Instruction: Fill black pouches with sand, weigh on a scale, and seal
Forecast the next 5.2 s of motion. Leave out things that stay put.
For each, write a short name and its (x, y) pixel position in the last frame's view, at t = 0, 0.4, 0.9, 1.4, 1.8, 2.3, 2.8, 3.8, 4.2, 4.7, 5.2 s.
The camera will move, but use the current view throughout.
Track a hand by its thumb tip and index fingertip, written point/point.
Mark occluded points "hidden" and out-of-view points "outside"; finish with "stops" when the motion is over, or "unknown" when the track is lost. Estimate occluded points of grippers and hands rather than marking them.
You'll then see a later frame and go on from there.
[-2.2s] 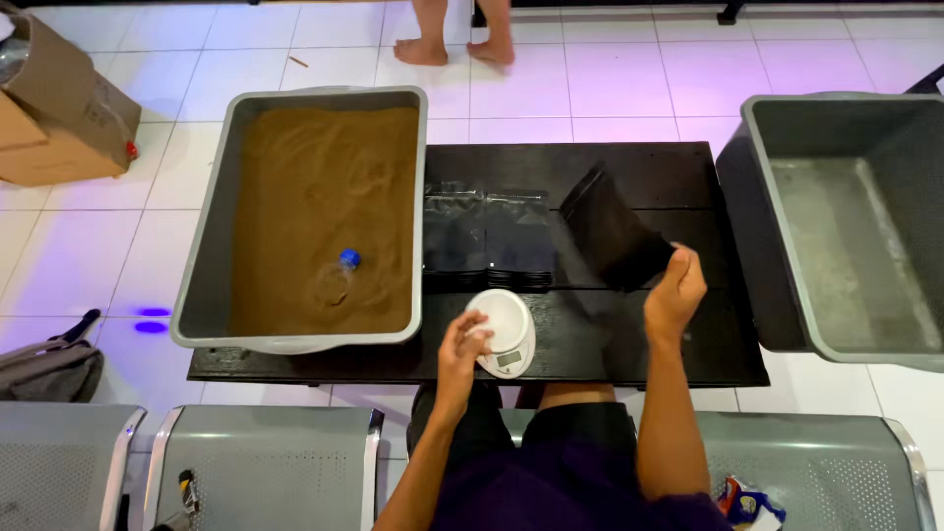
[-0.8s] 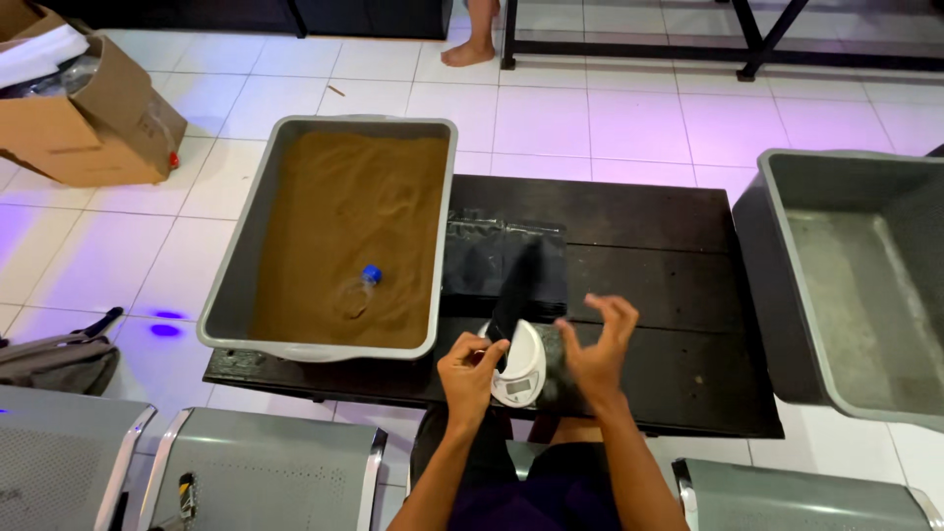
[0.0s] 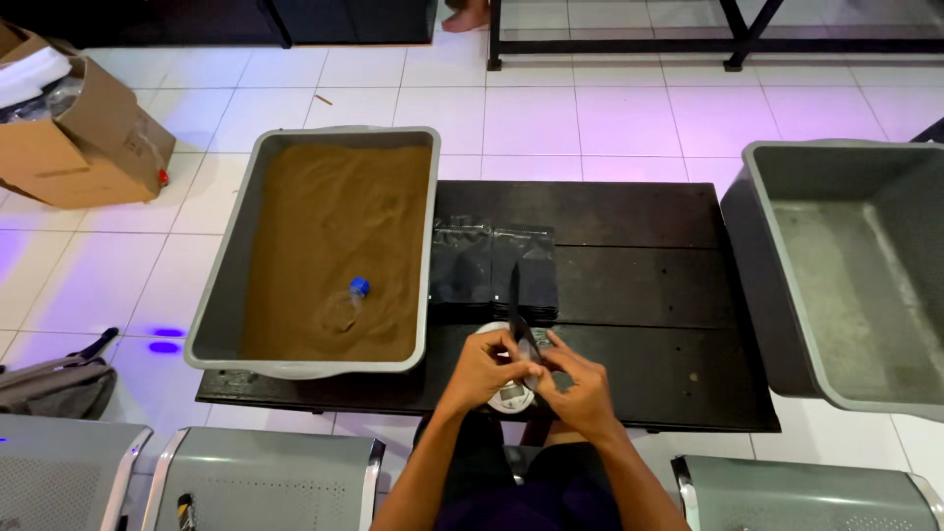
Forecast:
black stand-up pouch: (518, 317) (512, 322) (542, 285) (565, 295) (566, 316) (568, 323) (561, 350) (272, 285) (217, 285) (238, 278) (263, 273)
clear bottle scoop with blue cap: (350, 304) (350, 304) (350, 304) (350, 304) (350, 304) (350, 304) (350, 304) (350, 304) (344, 299) (369, 252) (370, 282)
left hand: (542, 367)/(521, 357) (538, 356)/(525, 355) (534, 339)/(519, 330) (585, 391)/(563, 320) (518, 275)/(517, 255) (512, 286)/(501, 285) (486, 335)/(480, 334) (322, 290)/(224, 269) (261, 281)/(165, 281) (284, 282)/(183, 267) (306, 291)/(219, 252)
right hand: (534, 365)/(534, 355) (542, 353)/(540, 349) (572, 330)/(577, 343) (559, 357)/(576, 332) (561, 363)/(576, 335) (569, 365)/(581, 332) (582, 376)/(581, 330) (434, 267)/(431, 253) (366, 290)/(345, 277) (392, 248)/(376, 229) (381, 289)/(370, 274)

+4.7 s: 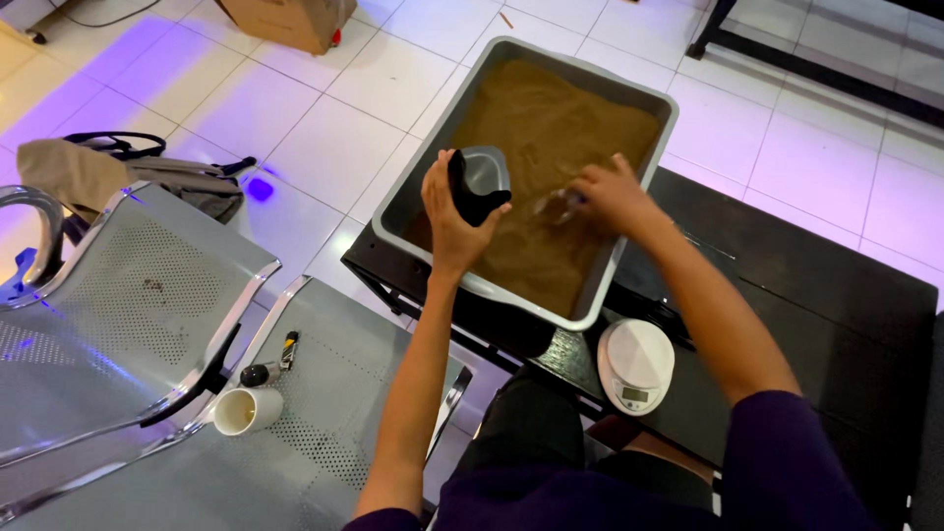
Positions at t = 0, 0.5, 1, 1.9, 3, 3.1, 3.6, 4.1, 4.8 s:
black stand-up pouch: (478, 186) (499, 190) (515, 203) stops
clear bottle scoop with blue cap: (559, 205) (541, 233) (602, 187) (569, 167) (602, 176) (604, 166) (567, 153) (556, 241) (608, 174)
left hand: (512, 208)/(440, 153) (527, 225)/(471, 152) (536, 244)/(499, 163) stops
right hand: (579, 210)/(572, 185) (545, 244)/(539, 225) (613, 199)/(608, 180) (597, 174)/(578, 159) (620, 189)/(615, 164) (621, 180)/(617, 151) (595, 160)/(577, 149) (572, 251)/(573, 249) (624, 190)/(621, 163)

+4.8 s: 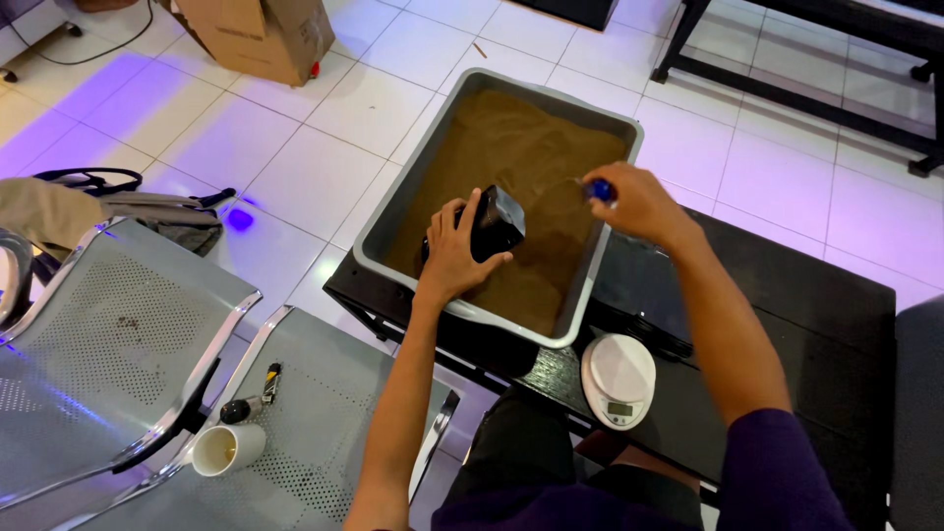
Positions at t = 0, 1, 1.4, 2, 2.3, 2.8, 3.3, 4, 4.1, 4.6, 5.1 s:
clear bottle scoop with blue cap: (577, 195) (554, 167) (506, 255) (569, 172) (539, 176) (533, 170) (515, 266) (570, 183) (560, 181) (541, 175) (506, 272)
left hand: (512, 259)/(477, 189) (510, 254)/(474, 189) (502, 240)/(456, 181) (504, 245)/(462, 186) (505, 250)/(465, 189) (505, 249)/(466, 188) (501, 238)/(457, 182) (508, 251)/(474, 190) (508, 252)/(474, 191) (506, 251)/(472, 190) (501, 242)/(461, 186)
right hand: (592, 209)/(588, 184) (577, 172)/(563, 151) (496, 258)/(494, 244) (581, 188)/(579, 163) (560, 184)/(552, 157) (555, 179)/(541, 161) (509, 280)/(513, 270) (589, 195)/(584, 168) (580, 194)/(573, 166) (567, 184)/(553, 168) (508, 291)/(505, 272)

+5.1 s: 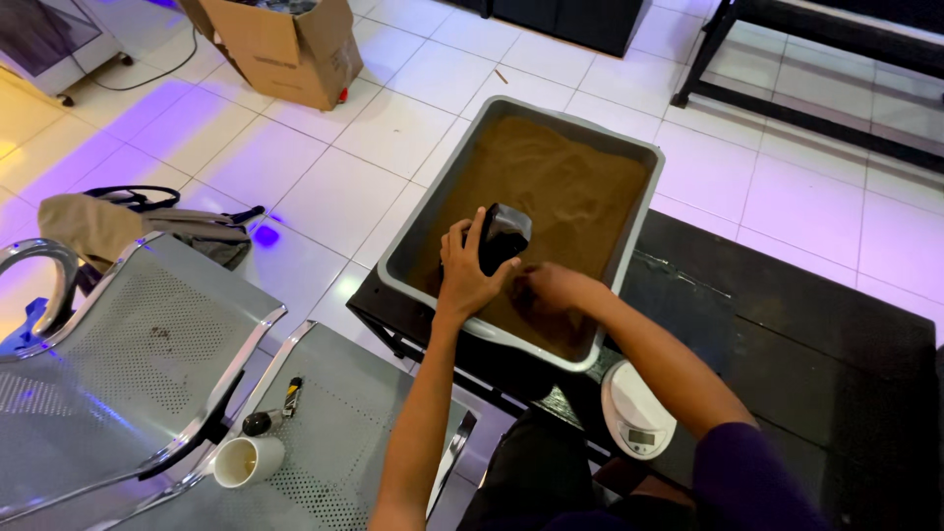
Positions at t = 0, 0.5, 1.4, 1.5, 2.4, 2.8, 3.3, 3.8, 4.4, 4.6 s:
black stand-up pouch: (501, 240) (506, 243) (505, 244) (506, 242) (502, 240) (502, 242) (501, 241) (492, 234) (686, 257) (811, 366)
clear bottle scoop with blue cap: (524, 291) (587, 221) (559, 194) (568, 203) (586, 217) (542, 202) (560, 203) (557, 248) (554, 293) (554, 293)
left hand: (519, 261)/(481, 206) (523, 267)/(489, 209) (523, 268)/(491, 212) (523, 266)/(488, 212) (522, 262)/(481, 206) (524, 266)/(486, 209) (521, 265)/(482, 210) (515, 247)/(472, 200) (663, 267)/(657, 223) (773, 352)/(789, 330)
right hand: (525, 310)/(523, 291) (603, 233)/(595, 213) (584, 203)/(573, 181) (591, 210)/(583, 187) (603, 227)/(597, 205) (565, 206)/(556, 181) (579, 213)/(571, 194) (499, 269)/(513, 262) (701, 273)/(710, 272) (828, 390)/(827, 388)

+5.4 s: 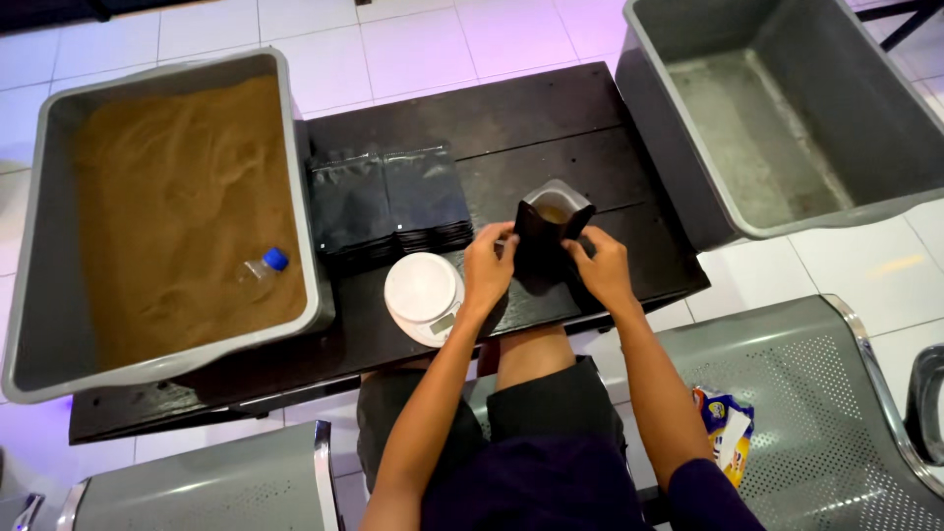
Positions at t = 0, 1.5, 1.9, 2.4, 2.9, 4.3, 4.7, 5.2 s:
black stand-up pouch: (550, 229) (539, 246) (539, 253) (531, 240) (502, 247) (518, 226) stops
left hand: (516, 237)/(518, 224) (515, 239)/(510, 231) (512, 243)/(506, 229) (494, 249)/(496, 241) (417, 300)/(388, 277) (437, 346)/(386, 288) (438, 344)/(362, 301) (404, 377)/(382, 352)
right hand: (563, 242)/(569, 233) (557, 227)/(565, 227) (551, 242)/(562, 229) (551, 244)/(554, 247) (514, 237)/(507, 238) (550, 252)/(548, 229) stops

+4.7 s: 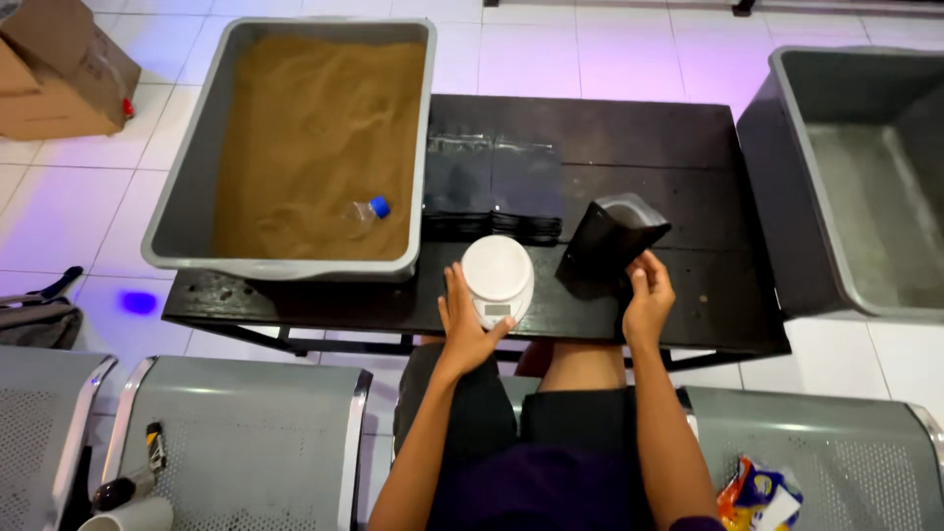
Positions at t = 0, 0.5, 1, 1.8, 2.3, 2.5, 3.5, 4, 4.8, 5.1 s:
black stand-up pouch: (612, 240) (612, 243) (615, 248) (616, 246) (614, 245) (614, 243) (505, 237) (503, 248) stops
left hand: (515, 325)/(454, 264) (472, 347)/(460, 316) (432, 281)/(432, 277) (436, 283)/(437, 277) (436, 284)/(437, 279) (436, 284)/(437, 279) (465, 256)/(469, 248) (444, 267)/(444, 256) (454, 268)/(455, 264) (454, 266)/(452, 248)
right hand: (636, 271)/(643, 249) (639, 267)/(641, 252) (634, 270)/(640, 253) (625, 264)/(630, 252) (625, 261)/(630, 255) (627, 255)/(630, 253) (527, 262)/(533, 264) (563, 256)/(559, 249) (561, 262)/(553, 256) (542, 263)/(543, 250)

